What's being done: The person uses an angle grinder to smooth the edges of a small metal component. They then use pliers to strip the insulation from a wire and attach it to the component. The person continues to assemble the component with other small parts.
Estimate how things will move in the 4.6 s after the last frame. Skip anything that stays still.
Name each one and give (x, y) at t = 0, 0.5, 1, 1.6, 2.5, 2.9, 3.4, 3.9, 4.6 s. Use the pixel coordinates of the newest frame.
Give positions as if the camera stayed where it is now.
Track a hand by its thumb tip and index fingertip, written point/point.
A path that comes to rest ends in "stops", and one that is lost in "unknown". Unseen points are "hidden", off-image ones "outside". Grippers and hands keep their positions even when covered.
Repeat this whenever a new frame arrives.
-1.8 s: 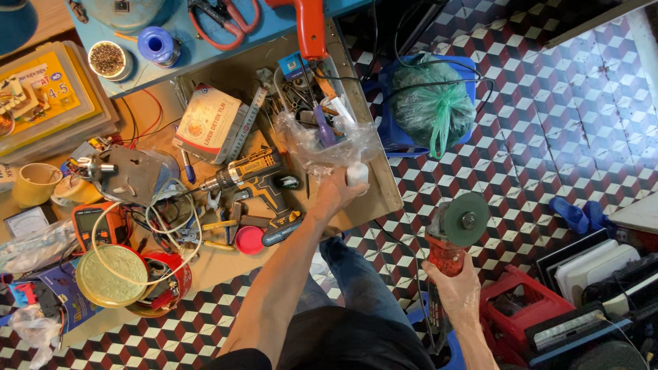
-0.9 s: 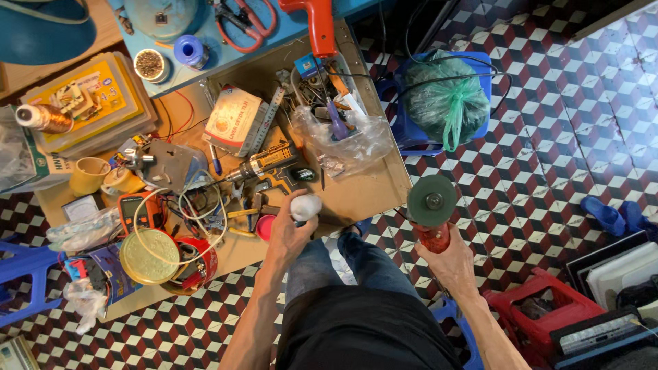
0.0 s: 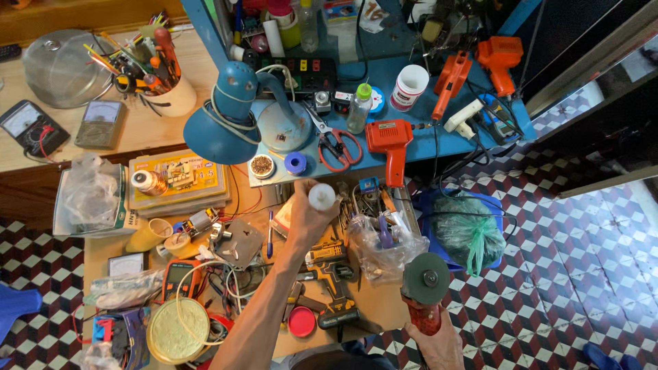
white plastic bottle: (321, 197) (405, 147) (439, 131) (422, 136) stops
red angle grinder: (425, 306) (439, 305) (476, 272) (467, 261) (420, 265) (426, 280) (529, 350) (520, 340) (506, 257)
left hand: (337, 202)/(316, 184) (413, 165)/(404, 133) (453, 136)/(441, 120) (420, 173)/(412, 152) (277, 313)/(278, 307) (324, 322)/(324, 308) (419, 343)/(420, 329) (483, 357)/(479, 345) (486, 251)/(491, 213)
right hand: (407, 324)/(436, 303) (416, 313)/(444, 301) (470, 280)/(491, 267) (460, 273)/(476, 259) (397, 260)/(412, 263) (408, 277)/(422, 278) (530, 363)/(547, 338) (523, 346)/(533, 322) (500, 257)/(512, 258)

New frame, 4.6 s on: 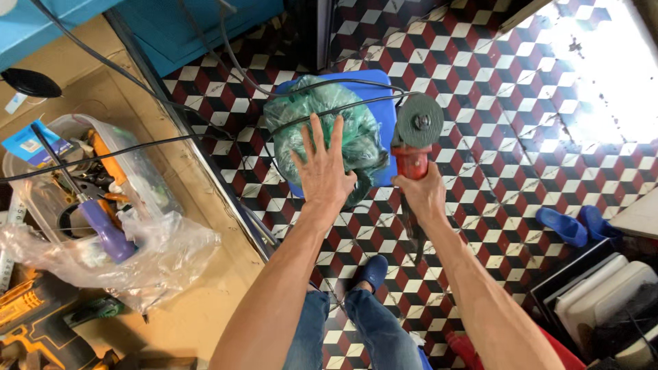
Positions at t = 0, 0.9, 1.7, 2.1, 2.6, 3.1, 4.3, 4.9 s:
red angle grinder: (412, 159) (371, 117) (345, 109) stops
knotted green plastic bag: (324, 132) (304, 131) (281, 124) stops
small thin metal file: (145, 317) (145, 317) (145, 317) (145, 317) (145, 317) (145, 317) (13, 235) outside
left hand: (358, 172)/(343, 99) (316, 159)/(324, 100) outside outside outside outside outside outside
right hand: (389, 172)/(412, 165) (345, 125)/(373, 111) outside/(308, 312) outside outside outside outside outside

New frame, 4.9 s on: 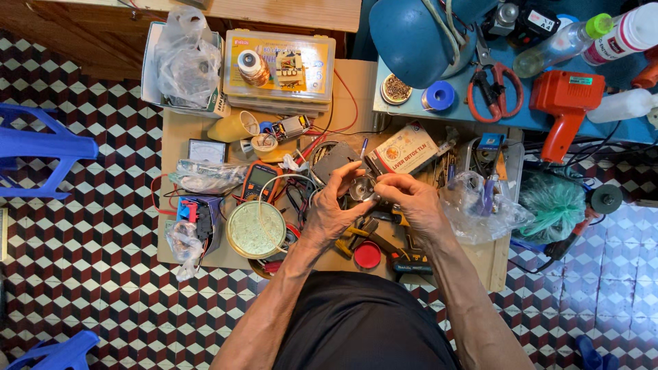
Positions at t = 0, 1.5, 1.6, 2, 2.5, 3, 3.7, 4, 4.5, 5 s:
round shiny metal component: (361, 188) (354, 195) (354, 194) (350, 196) (352, 197) (359, 178) (359, 155) stops
small thin metal file: (372, 171) (367, 185) (367, 185) (360, 188) (358, 188) (380, 168) (390, 151) stops
left hand: (373, 205)/(357, 163) (366, 210)/(355, 178) (366, 209)/(355, 176) (364, 209)/(350, 179) (362, 213)/(349, 182) (356, 190)/(351, 156) (351, 157)/(357, 132) (348, 162)/(347, 129) (347, 161)/(350, 129) (362, 173)/(351, 138)
right hand: (380, 188)/(377, 185) (368, 193)/(365, 190) (367, 193)/(365, 190) (361, 195)/(360, 191) (365, 197)/(360, 196) (397, 175)/(391, 173) (404, 159)/(396, 155) stops

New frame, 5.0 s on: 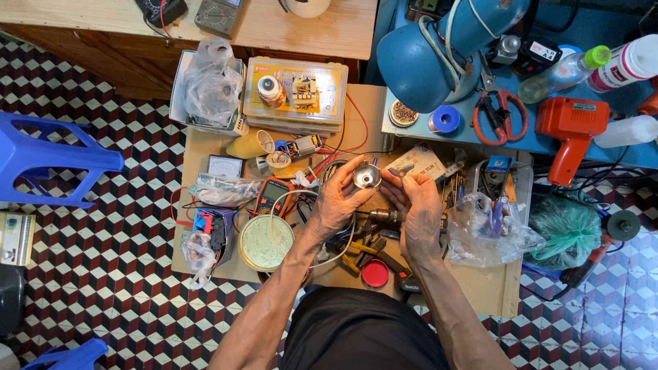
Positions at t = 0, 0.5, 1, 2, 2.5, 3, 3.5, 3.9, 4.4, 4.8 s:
round shiny metal component: (366, 177) (367, 178) (363, 177) (328, 175) (332, 184) (342, 205) (313, 214) (308, 225) (318, 215) (315, 215)
small thin metal file: (400, 172) (400, 172) (399, 180) (429, 229) (444, 253) (445, 259) stops
left hand: (371, 191)/(361, 157) (373, 193)/(363, 160) (372, 180)/(367, 162) (315, 169)/(331, 165) (318, 172)/(345, 174) (328, 184)/(348, 195) (295, 188)/(325, 198) (296, 203)/(316, 209) (301, 197)/(324, 199) (298, 201)/(320, 200)
right hand: (411, 176)/(402, 175) (411, 178)/(402, 175) (410, 184)/(402, 184) (354, 184)/(352, 183) (451, 211)/(438, 216) (511, 278)/(495, 277) (481, 262)/(482, 256) (473, 245)/(469, 247) (490, 189)/(495, 191) (489, 193)/(497, 192)

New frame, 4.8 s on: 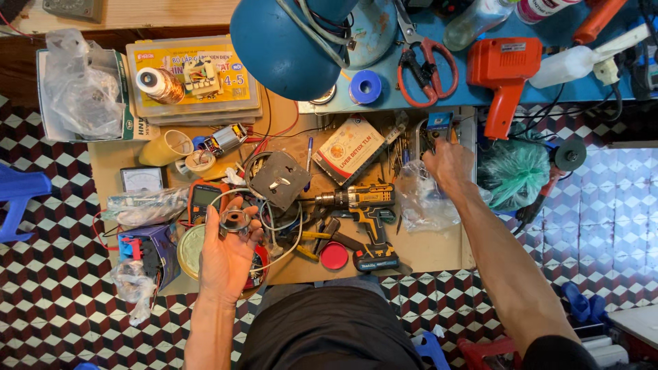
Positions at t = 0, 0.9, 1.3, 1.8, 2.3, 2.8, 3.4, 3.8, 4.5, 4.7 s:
round shiny metal component: (234, 220) (257, 192) (252, 185) (241, 195) (242, 196) (243, 205) (254, 220) (253, 224) (239, 186) (231, 181)
yellow-handled long-nose pliers: (452, 139) (404, 204) (313, 224) (285, 225) (281, 226) (282, 229) (287, 248) (285, 250) (250, 237) (246, 229)
left hand: (208, 210)/(237, 201) (229, 181)/(259, 170) (233, 174)/(251, 166) (229, 184)/(245, 170) (228, 186)/(245, 169) (247, 216)/(245, 185) (256, 219)/(261, 197) (258, 221)/(262, 198) (232, 188)/(238, 166) (218, 190)/(228, 158)
right hand: (427, 149)/(436, 146) (389, 204)/(381, 205) (289, 235)/(283, 239) (269, 238)/(263, 245) (269, 235)/(260, 242) (275, 239)/(272, 257) (281, 259)/(275, 268) (282, 255)/(282, 274) (271, 230)/(244, 259) (274, 222)/(243, 248)

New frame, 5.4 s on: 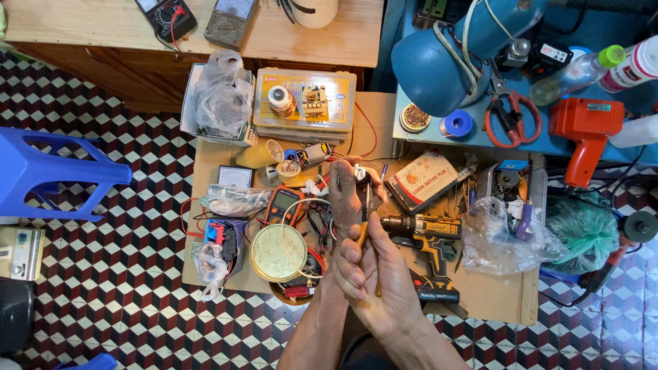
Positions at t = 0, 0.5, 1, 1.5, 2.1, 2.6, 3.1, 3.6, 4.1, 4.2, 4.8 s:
round shiny metal component: (359, 175) (357, 180) (358, 181) (350, 181) (337, 191) (266, 217) (279, 230) (281, 236) (324, 259) (325, 261) (348, 270)
yellow-handled long-nose pliers: (366, 219) (366, 221) (366, 221) (367, 223) (448, 250) (512, 199) stops
small white part: (365, 198) (365, 198) (365, 198) (365, 198) (365, 198) (365, 198) (365, 198) (353, 196) (347, 223) (345, 229) (336, 268)
left hand: (338, 165)/(358, 160) (334, 172)/(354, 168) (334, 170)/(355, 171) (333, 167)/(350, 158) (320, 173)/(339, 173) (245, 213)/(266, 205) (261, 227)/(283, 224) (266, 230)/(286, 230) (314, 249)/(324, 247) (314, 253)/(321, 249) (331, 275)/(340, 265)
right hand: (380, 220)/(355, 235) (378, 226)/(356, 243) (378, 229)/(358, 249) (371, 227)/(346, 238) (452, 257)/(441, 270) (493, 203)/(510, 198) (362, 202)/(370, 192) (349, 203)/(358, 195) (310, 271)/(323, 237) (312, 274)/(322, 239) (344, 283)/(350, 261)

